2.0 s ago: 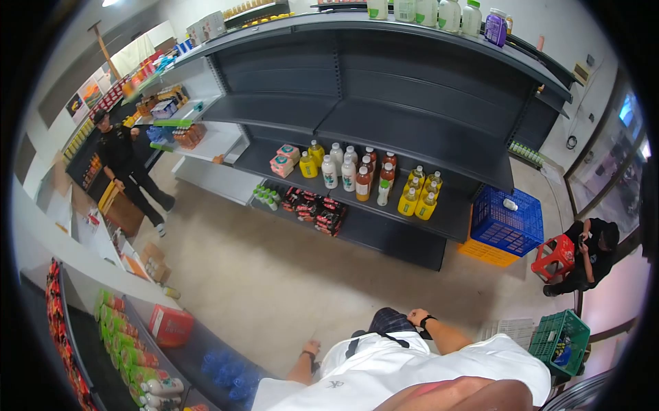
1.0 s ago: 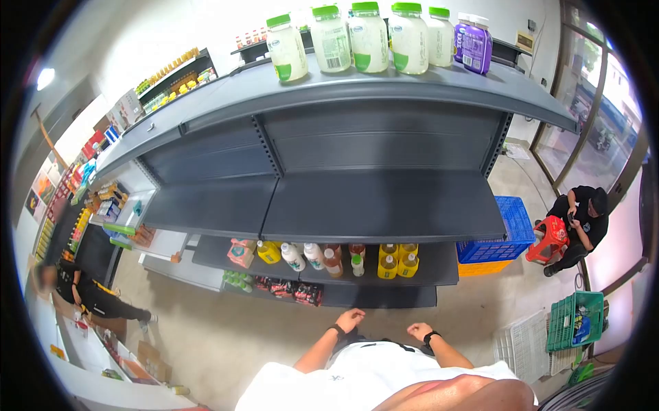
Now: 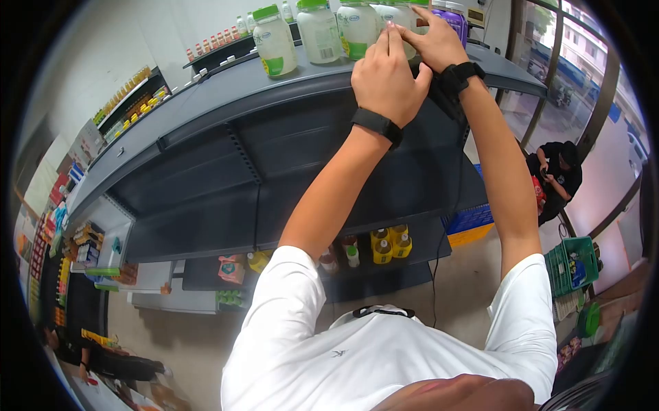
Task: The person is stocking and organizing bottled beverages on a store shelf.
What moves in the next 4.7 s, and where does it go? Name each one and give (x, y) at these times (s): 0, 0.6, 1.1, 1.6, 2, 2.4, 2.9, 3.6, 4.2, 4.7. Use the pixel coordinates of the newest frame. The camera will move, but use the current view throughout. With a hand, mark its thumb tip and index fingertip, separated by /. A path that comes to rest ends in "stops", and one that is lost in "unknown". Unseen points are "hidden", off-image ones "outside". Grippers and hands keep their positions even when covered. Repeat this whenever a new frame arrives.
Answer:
small white bottle with green cap: (397, 26) (478, 186) (442, 342) (506, 367) outside outside hidden hidden hidden hidden
left hand: (426, 63)/(391, 24) (461, 206)/(465, 175) (428, 347)/(454, 335) (494, 370)/(514, 363) outside outside unknown
right hand: (397, 26)/(414, 1) (461, 209)/(488, 163) (437, 346)/(441, 343) (503, 372)/(510, 368) outside outside unknown

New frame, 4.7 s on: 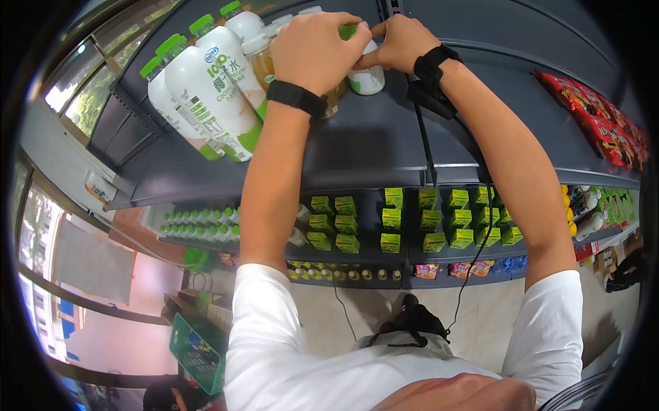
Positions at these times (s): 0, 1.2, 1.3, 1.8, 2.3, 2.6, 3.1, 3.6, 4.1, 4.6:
left hand: (366, 30)/(353, 24) (379, 66)/(400, 59) (400, 155)/(432, 149) (406, 331)/(410, 328) (472, 353)/(477, 348) (513, 389)/(516, 386) outside unknown
right hand: (359, 66)/(373, 42) (368, 68)/(397, 71) (369, 68)/(396, 73) (450, 332)/(459, 327) (469, 375)/(464, 376) (493, 387)/(492, 384) outside outside outside outside

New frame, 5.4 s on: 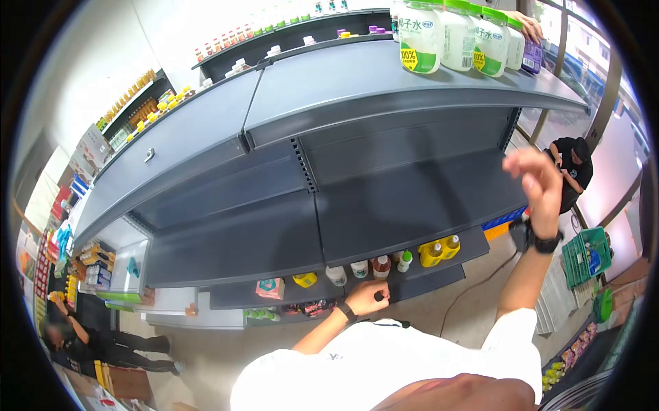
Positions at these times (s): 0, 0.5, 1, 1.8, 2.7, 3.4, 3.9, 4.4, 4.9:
small white bottle with green cap: (420, 37) (421, 38) (419, 35) (427, 261) (471, 331) (511, 405) outside outside hidden
left hand: (387, 300)/(382, 296) (381, 300)/(377, 296) (338, 254)/(338, 253) (404, 274)/(410, 266) (454, 330)/(477, 328) (508, 398)/(521, 405) outside unknown
right hand: (524, 180)/(515, 162) (410, 29)/outside (417, 37)/outside (427, 288)/(455, 233) (472, 339)/(498, 327) outside/(526, 409) outside unknown

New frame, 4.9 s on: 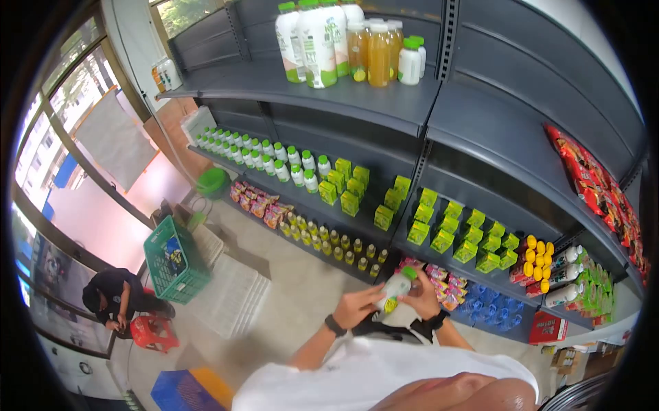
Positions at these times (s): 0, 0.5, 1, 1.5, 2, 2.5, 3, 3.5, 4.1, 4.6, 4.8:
small white bottle with green cap: (396, 290) (404, 225) (434, 97) (402, 66) (401, 66) (404, 67) (404, 67) (404, 67) hidden hidden hidden
left hand: (375, 307)/(385, 294) (382, 236)/(387, 227) (398, 128)/(411, 99) (390, 93)/(392, 71) (384, 110)/(388, 91) (365, 255)/(374, 252) (385, 278)/(394, 278) (407, 331)/(416, 332) (420, 383)/(421, 382) (439, 402)/(438, 399) outside
right hand: (396, 299)/(408, 266) (408, 241)/(422, 195) (433, 110)/(444, 52) (397, 68)/(402, 39) (397, 71)/(403, 38) (417, 240)/(423, 236) (377, 322)/(383, 317) (363, 388)/(371, 387) (337, 391)/(340, 391) outside outside

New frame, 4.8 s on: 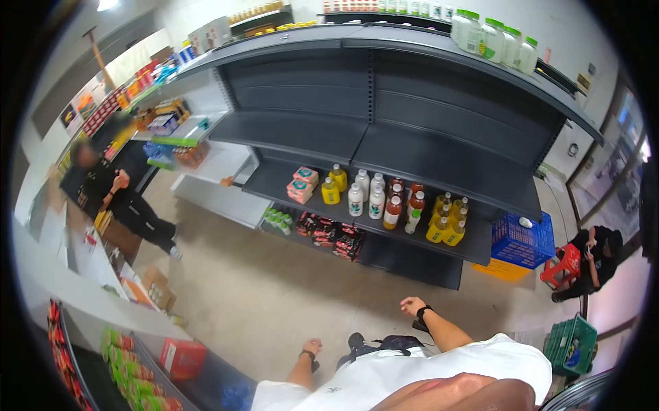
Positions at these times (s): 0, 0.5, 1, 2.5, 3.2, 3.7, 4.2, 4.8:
small white bottle with green cap: (491, 41) (491, 41) (491, 41) (491, 41) (492, 43) (458, 125) (428, 222) (458, 270)
left hand: (320, 337)/(322, 339) (337, 302)/(338, 303) (345, 258)/(345, 261) (358, 240)/(361, 242) (388, 215)/(395, 218) (431, 144)/(438, 108) (410, 219)/(433, 206) (442, 260)/(467, 259)
right hand: (404, 305)/(401, 305) (434, 327)/(431, 330) (420, 289)/(415, 291) (489, 48)/(507, 29) (486, 45)/(506, 27) (447, 133)/(473, 107) (424, 218)/(452, 222) (452, 268)/(481, 280)

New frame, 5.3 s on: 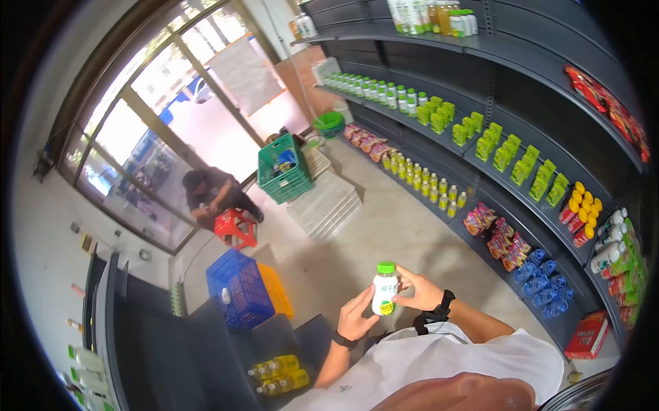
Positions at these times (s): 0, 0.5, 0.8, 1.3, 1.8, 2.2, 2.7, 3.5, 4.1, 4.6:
small white bottle with green cap: (385, 290) (439, 251) (447, 209) (440, 169) (464, 100) (476, 19) (485, 28) (476, 26) (483, 27) hidden
left hand: (379, 312)/(374, 285) (427, 264)/(437, 236) (429, 215)/(438, 188) (420, 165)/(428, 149) (443, 80)/(451, 71) (467, 14)/(466, 2) (478, 15)/(477, 13) (477, 101)/(484, 102) (475, 156)/(479, 161) (487, 227)/(487, 236)
right hand: (394, 301)/(390, 263) (442, 255)/(455, 226) (442, 207)/(459, 186) (430, 158)/(443, 143) (459, 80)/(456, 63) (473, 16)/(478, 8) (478, 24)/(488, 16) (478, 11)/(486, 12) (467, 232)/(473, 243) (392, 292)/(392, 292)

